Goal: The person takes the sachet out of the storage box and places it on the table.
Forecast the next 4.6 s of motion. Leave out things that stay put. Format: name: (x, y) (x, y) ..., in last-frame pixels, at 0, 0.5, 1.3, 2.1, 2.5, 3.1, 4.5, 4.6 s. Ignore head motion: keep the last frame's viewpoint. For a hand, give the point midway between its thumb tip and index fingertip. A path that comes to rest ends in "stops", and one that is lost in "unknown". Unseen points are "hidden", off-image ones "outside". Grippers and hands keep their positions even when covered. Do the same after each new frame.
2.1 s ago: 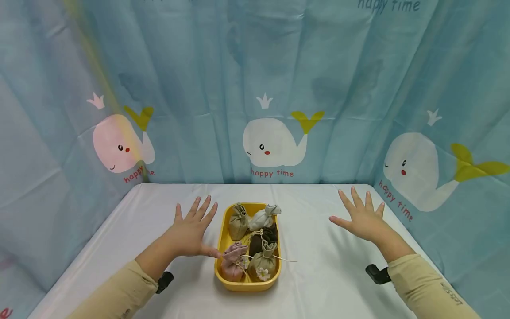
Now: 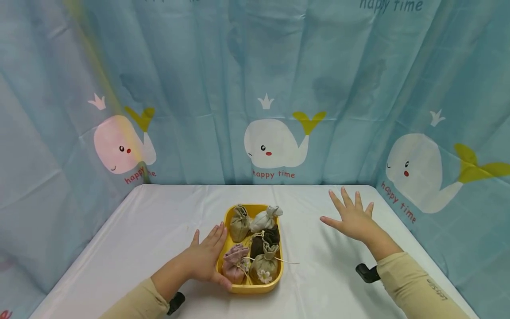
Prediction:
right hand: (323, 206) (318, 202) (293, 203) (275, 240) (271, 250) (268, 249) (262, 257) (262, 257)

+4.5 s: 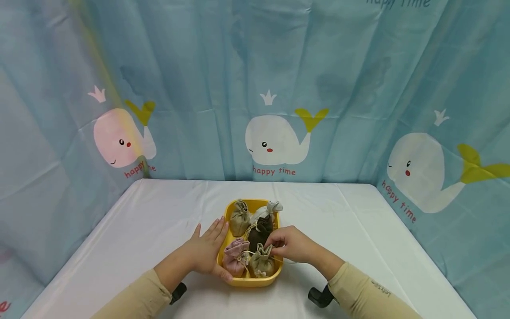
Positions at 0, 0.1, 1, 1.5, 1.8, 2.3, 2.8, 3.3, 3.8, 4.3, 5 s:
beige sachet with white flower: (261, 262) (261, 263) (266, 253) (273, 241) (279, 235) (294, 222) (310, 215) (318, 217) (317, 219) (315, 227) (315, 229)
right hand: (262, 254) (262, 254) (265, 241) (273, 226) (280, 221) (295, 209) (311, 203) (320, 207) (320, 210) stops

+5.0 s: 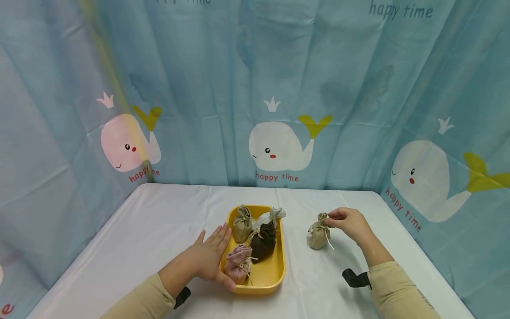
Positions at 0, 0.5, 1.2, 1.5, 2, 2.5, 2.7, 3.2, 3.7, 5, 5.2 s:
right hand: (322, 220) (324, 216) (324, 210) (318, 208) (296, 214) (279, 224) (275, 227) (265, 237) (263, 235) (264, 227) (266, 224)

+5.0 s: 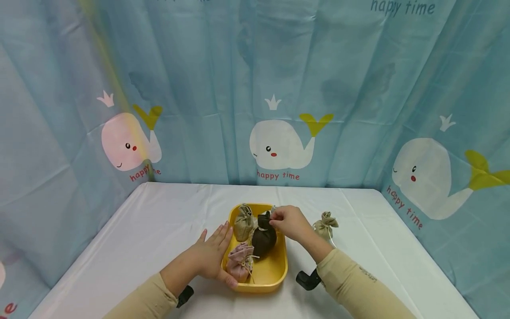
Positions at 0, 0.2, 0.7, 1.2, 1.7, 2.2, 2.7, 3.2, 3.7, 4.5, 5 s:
dark brown sachet: (264, 238) (264, 236) (270, 231) (277, 227) (289, 216) (304, 209) (320, 205) (339, 200) (356, 203) (360, 219) (355, 228)
right hand: (266, 225) (267, 223) (273, 219) (281, 215) (295, 203) (312, 196) (329, 191) (351, 187) (367, 189) (367, 207) (361, 215)

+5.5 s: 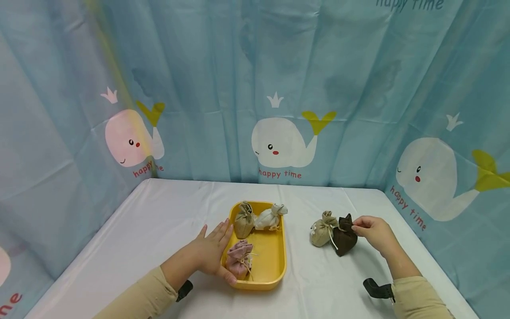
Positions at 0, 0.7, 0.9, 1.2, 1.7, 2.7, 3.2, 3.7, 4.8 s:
right hand: (349, 229) (350, 224) (351, 220) (350, 215) (340, 207) (286, 209) (259, 222) (244, 236) (231, 255)

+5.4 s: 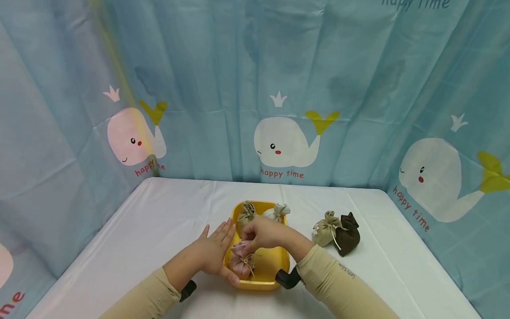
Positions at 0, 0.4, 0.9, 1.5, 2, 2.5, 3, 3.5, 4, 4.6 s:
pink sachet: (241, 261) (241, 261) (245, 259) (258, 242) (279, 230) (304, 227) (322, 239) (328, 250) stops
right hand: (239, 253) (239, 253) (242, 247) (258, 228) (282, 214) (311, 211) (326, 223) (330, 236) (332, 236) (329, 231)

